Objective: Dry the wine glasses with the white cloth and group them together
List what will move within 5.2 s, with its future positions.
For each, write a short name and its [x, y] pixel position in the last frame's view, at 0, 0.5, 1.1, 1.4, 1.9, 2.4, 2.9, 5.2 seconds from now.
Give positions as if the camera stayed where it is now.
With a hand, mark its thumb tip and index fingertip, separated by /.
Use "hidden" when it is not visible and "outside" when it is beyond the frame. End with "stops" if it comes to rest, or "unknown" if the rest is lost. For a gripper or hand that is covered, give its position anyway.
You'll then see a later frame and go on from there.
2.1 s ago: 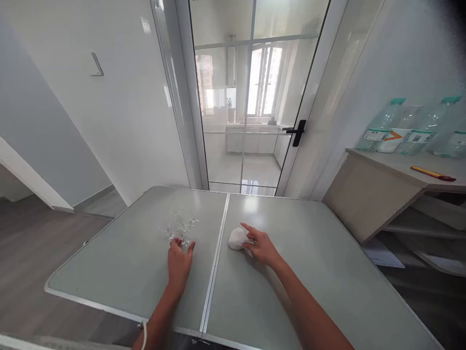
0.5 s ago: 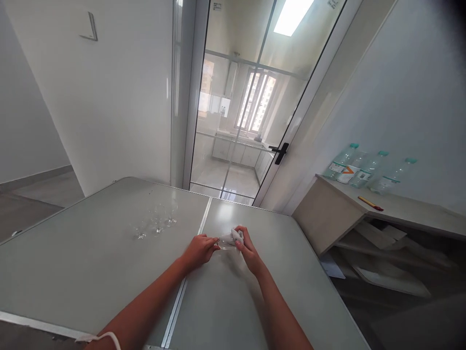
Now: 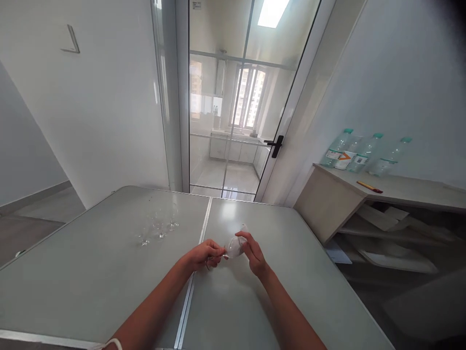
white cloth: [235, 246] [238, 245] [238, 243] [242, 242] [240, 245] [248, 229] [239, 239] hidden
clear wine glass: [231, 249] [234, 249] [235, 246] [237, 244] [235, 249] [233, 237] [237, 241] [236, 244]
left hand: [228, 250]/[222, 263] [231, 251]/[227, 263] [231, 251]/[228, 262] [233, 249]/[230, 258] [231, 250]/[230, 263] [225, 243]/[225, 239] [234, 245]/[227, 257] [225, 245]/[225, 245]
right hand: [244, 240]/[236, 235] [245, 233]/[237, 231] [246, 232]/[238, 232] [245, 234]/[241, 235] [245, 235]/[240, 234] [262, 225]/[257, 225] [252, 231]/[238, 230] unknown

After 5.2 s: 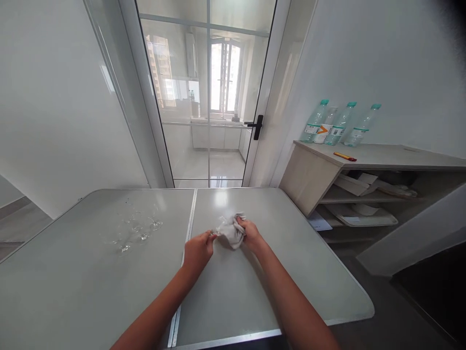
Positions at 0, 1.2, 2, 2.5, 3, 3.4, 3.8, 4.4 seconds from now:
white cloth: hidden [231, 230] [224, 229] [231, 241] [225, 231] [222, 231] [215, 242] [221, 250]
clear wine glass: [224, 232] [223, 229] [219, 233] [227, 244] [218, 231] [217, 229] [207, 229] [209, 231]
left hand: [213, 235]/[213, 236] [216, 236]/[218, 238] [219, 239]/[213, 253] [221, 247]/[222, 252] [218, 236]/[220, 238] [214, 238]/[216, 246] [209, 228]/[207, 220] [210, 235]/[209, 219]

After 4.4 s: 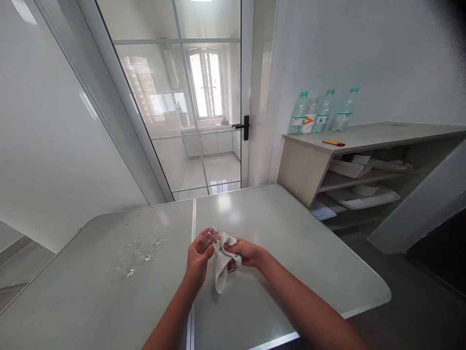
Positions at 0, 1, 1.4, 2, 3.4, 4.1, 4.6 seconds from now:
white cloth: [225, 259] [212, 252] [222, 240] [235, 225] [230, 237] [226, 245] [218, 243]
clear wine glass: [211, 240] [203, 237] [207, 239] [200, 236] [205, 244] [211, 246] [212, 243]
left hand: [212, 244]/[210, 228] [204, 238]/[204, 227] [203, 245]/[208, 228] [207, 241]/[194, 227] [214, 247]/[198, 234] [220, 251]/[209, 235] [220, 244]/[210, 229]
right hand: [222, 246]/[222, 249] [210, 250]/[215, 253] unknown

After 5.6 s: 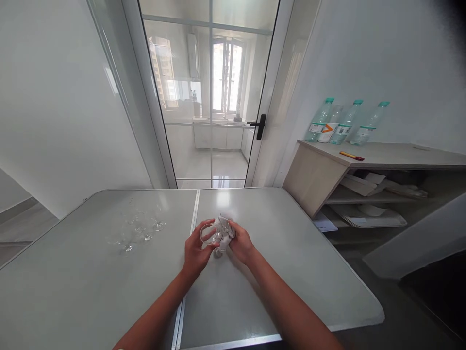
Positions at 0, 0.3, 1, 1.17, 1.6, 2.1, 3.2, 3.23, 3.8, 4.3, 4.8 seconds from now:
white cloth: [223, 234] [226, 242] [216, 228] [224, 225] [216, 227] [216, 227] [224, 263] [223, 263] [234, 258] [253, 244] [256, 241]
clear wine glass: [212, 234] [215, 237] [203, 225] [203, 224] [207, 231] [207, 230] [215, 230] [214, 230] [233, 219] [260, 210] [264, 208]
left hand: [219, 242]/[210, 222] [221, 246]/[214, 225] [205, 230]/[195, 216] [205, 228]/[193, 215] [214, 235]/[205, 220] [213, 237]/[204, 219] [218, 232]/[209, 215] [218, 232]/[209, 214] [208, 228]/[203, 215] [157, 222]/[137, 212] [161, 222]/[154, 223]
right hand: [231, 218]/[223, 222] [229, 219]/[222, 231] [217, 237]/[211, 234] [222, 229]/[221, 231] [228, 223]/[224, 228] [222, 229]/[219, 226] [226, 261]/[212, 246] [226, 261]/[212, 246] [235, 248]/[230, 229] [257, 229]/[255, 218] [261, 228]/[259, 217]

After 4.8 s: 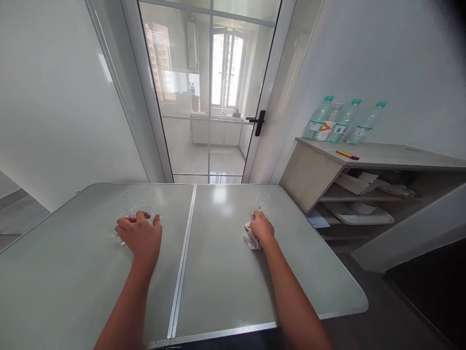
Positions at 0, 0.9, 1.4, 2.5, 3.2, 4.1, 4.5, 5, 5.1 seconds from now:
white cloth: [251, 236] [218, 235] [224, 222] [230, 225] [221, 232] [221, 233] [221, 229] [228, 234] [227, 240]
clear wine glass: [142, 218] [179, 225] [200, 230] [214, 230] [214, 237] [215, 242] [216, 234] [221, 243] [220, 247]
right hand: [256, 223]/[255, 213] [227, 226]/[225, 223] [232, 216]/[232, 219] [240, 209]/[232, 211] [227, 229]/[219, 218] [230, 219]/[218, 217] [230, 215]/[220, 211] [237, 217]/[222, 220] [240, 225]/[223, 228]

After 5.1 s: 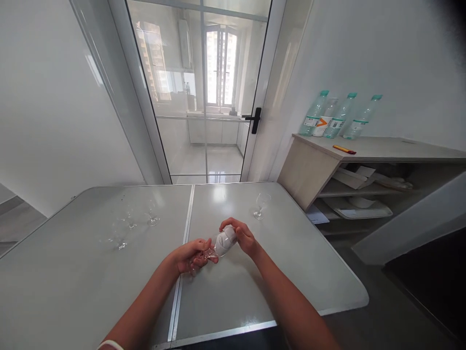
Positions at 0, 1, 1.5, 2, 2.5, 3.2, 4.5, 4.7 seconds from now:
white cloth: [225, 240] [222, 232] [226, 236] [222, 240] [225, 222] [223, 221] [222, 228] [228, 249]
clear wine glass: [218, 248] [218, 236] [220, 244] [217, 247] [218, 231] [220, 231] [217, 232] [221, 239]
left hand: [215, 240]/[215, 254] [220, 245]/[220, 242] [219, 236]/[218, 251] [214, 239]/[210, 253] [219, 237]/[219, 236] [211, 243]/[216, 230] [209, 241]/[214, 246] [210, 245]/[213, 251]
right hand: [237, 225]/[221, 229] [229, 215]/[218, 222] [230, 216]/[221, 225] [228, 226]/[221, 234] [231, 216]/[229, 207] [233, 214]/[226, 223] [218, 230]/[215, 226] [219, 228]/[222, 235]

